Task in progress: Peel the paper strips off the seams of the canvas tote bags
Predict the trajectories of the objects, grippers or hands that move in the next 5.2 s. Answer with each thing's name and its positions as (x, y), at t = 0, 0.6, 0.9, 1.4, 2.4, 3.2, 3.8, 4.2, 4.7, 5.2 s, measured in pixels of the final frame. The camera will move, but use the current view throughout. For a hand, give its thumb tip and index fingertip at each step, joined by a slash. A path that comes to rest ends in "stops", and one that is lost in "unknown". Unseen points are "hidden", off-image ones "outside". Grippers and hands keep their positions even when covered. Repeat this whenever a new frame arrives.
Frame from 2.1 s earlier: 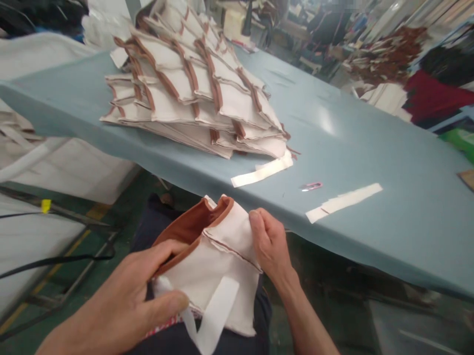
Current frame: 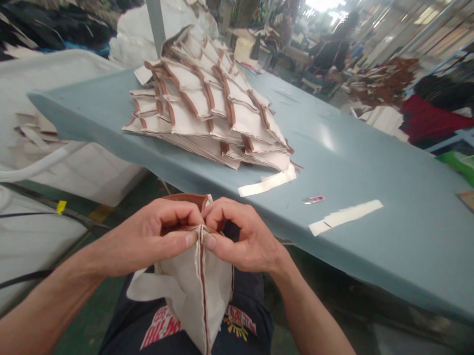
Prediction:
cream canvas tote bag with brown lining: (197, 272) (197, 277) (197, 277) (196, 280) (196, 281) (184, 286) (177, 286) (177, 285) (183, 280) (193, 268)
left hand: (200, 237)/(184, 248) (206, 237)/(190, 248) (204, 239)/(186, 250) (198, 243)/(184, 253) (208, 243)/(188, 253) (193, 241)/(168, 258) (185, 244)/(169, 263) (181, 242)/(177, 256) (173, 237)/(174, 253) unknown
right hand: (198, 238)/(217, 241) (203, 241)/(219, 240) (203, 240)/(217, 242) (208, 237)/(217, 247) (210, 239)/(214, 240) (200, 240)/(200, 234) (186, 250)/(197, 243) (183, 249)/(200, 249) (193, 240)/(202, 243) (187, 244)/(203, 242)

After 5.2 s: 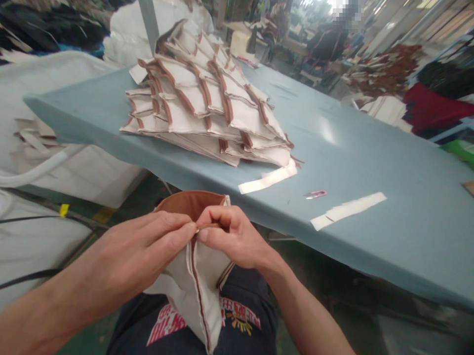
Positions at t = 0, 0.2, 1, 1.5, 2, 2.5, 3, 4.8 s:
cream canvas tote bag with brown lining: (195, 266) (196, 268) (191, 273) (197, 274) (194, 275) (197, 278) (189, 269) (208, 285)
right hand: (187, 243)/(204, 240) (186, 236)/(207, 235) (202, 242)/(205, 255) (186, 252)/(218, 254) (174, 253)/(209, 254) (202, 228)/(216, 244) (222, 240)/(229, 246) (213, 245)/(214, 255)

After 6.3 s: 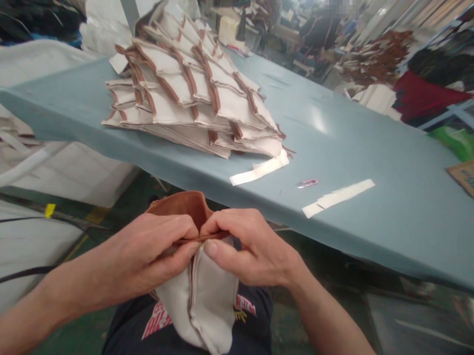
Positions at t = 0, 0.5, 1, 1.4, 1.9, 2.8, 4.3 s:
cream canvas tote bag with brown lining: (196, 274) (192, 279) (188, 276) (198, 273) (202, 271) (202, 258) (192, 280)
left hand: (193, 239)/(176, 262) (195, 247)/(183, 274) (188, 240)/(176, 265) (191, 238)/(174, 265) (153, 232)/(147, 253) (194, 226)/(192, 238) (181, 229)/(185, 241)
right hand: (201, 244)/(212, 255) (180, 257)/(216, 261) (197, 246)/(212, 260) (203, 241)/(208, 257) (222, 218)/(230, 223) (199, 229)/(214, 230) (193, 235)/(198, 240)

